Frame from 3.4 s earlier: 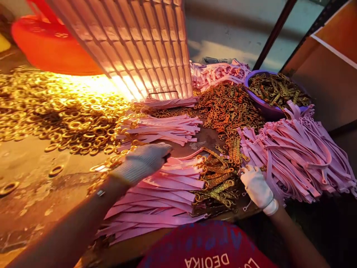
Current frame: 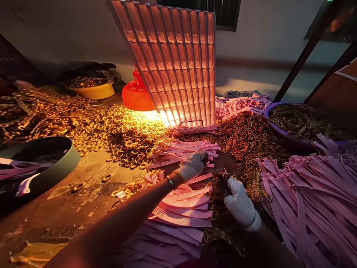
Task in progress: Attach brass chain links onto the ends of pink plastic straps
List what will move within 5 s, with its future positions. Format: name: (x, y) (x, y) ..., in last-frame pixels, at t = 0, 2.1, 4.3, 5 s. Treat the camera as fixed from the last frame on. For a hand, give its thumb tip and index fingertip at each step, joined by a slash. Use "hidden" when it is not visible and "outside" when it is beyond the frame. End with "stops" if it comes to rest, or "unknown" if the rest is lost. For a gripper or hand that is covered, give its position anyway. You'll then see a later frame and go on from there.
left hand: (212, 157)/(210, 160) (187, 185)/(201, 186) unknown
right hand: (224, 188)/(216, 182) (263, 174)/(261, 173) (219, 202)/(211, 193) (206, 206)/(204, 205)

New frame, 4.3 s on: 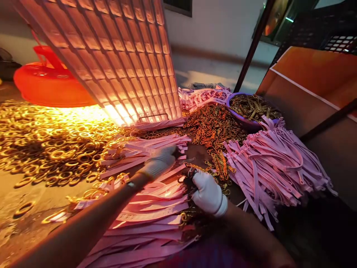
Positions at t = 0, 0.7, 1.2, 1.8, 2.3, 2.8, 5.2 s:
pink plastic strap: hidden (167, 178) (153, 181) (149, 178) (134, 201) hidden hidden
right hand: (192, 186)/(183, 181) (180, 194)/(178, 194) (174, 199)/(173, 195) (169, 204)/(171, 201) (199, 191)/(201, 187) (225, 159)/(224, 159) (198, 182)/(186, 174)

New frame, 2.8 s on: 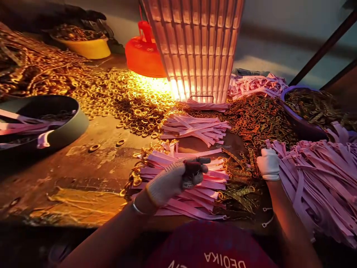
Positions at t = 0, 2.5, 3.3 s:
left hand: (203, 163)/(209, 162) (225, 134)/(223, 136) (202, 181)/(216, 175)
right hand: (264, 157)/(261, 157) (240, 169)/(231, 158) unknown

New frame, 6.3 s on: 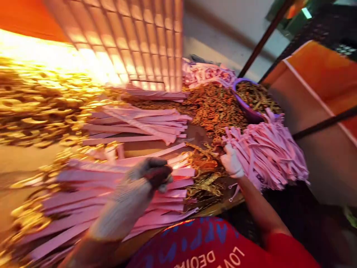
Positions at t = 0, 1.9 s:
left hand: (173, 170)/(169, 167) (171, 141)/(173, 138)
right hand: (219, 148)/(214, 146) (196, 159)/(190, 158)

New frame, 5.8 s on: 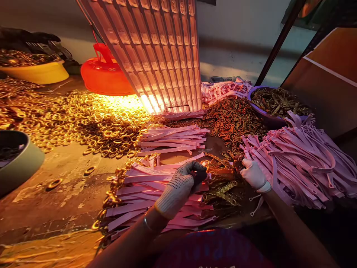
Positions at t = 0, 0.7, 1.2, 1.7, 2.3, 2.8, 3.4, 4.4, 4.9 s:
pink plastic strap: hidden hidden hidden hidden (166, 155) (172, 158) (174, 158) (171, 159) (169, 158)
brass chain link: (241, 162) (217, 170) (223, 153) (226, 153) (210, 160) (195, 166) (197, 164) (197, 162) (193, 166)
left hand: (205, 174)/(203, 173) (213, 174)/(210, 165) (205, 151)/(206, 151) (199, 143)/(197, 145) (190, 168)/(184, 177) (185, 165)/(181, 179) (191, 173)/(190, 179) (189, 169)/(189, 179) (187, 169)/(187, 175)
right hand: (242, 170)/(237, 167) (216, 182)/(212, 178) (215, 162)/(212, 162) (222, 164)/(216, 155) (200, 171)/(199, 177) (199, 172)/(196, 174) (201, 173)/(197, 170) (199, 166)/(198, 166) (195, 167)/(198, 172)

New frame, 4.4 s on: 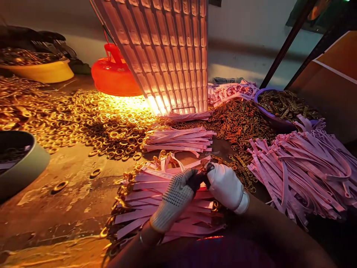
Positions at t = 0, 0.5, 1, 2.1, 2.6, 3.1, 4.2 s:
pink plastic strap: (178, 163) (177, 162) (192, 208) hidden hidden hidden hidden
brass chain link: hidden hidden hidden (207, 180) (225, 170) (219, 184) (250, 162)
right hand: (209, 172)/(208, 172) (207, 174)/(209, 178) (246, 160)/(245, 164) (215, 188)/(199, 183) (218, 191)/(207, 174) (218, 198)/(224, 196) (244, 172)/(238, 167)

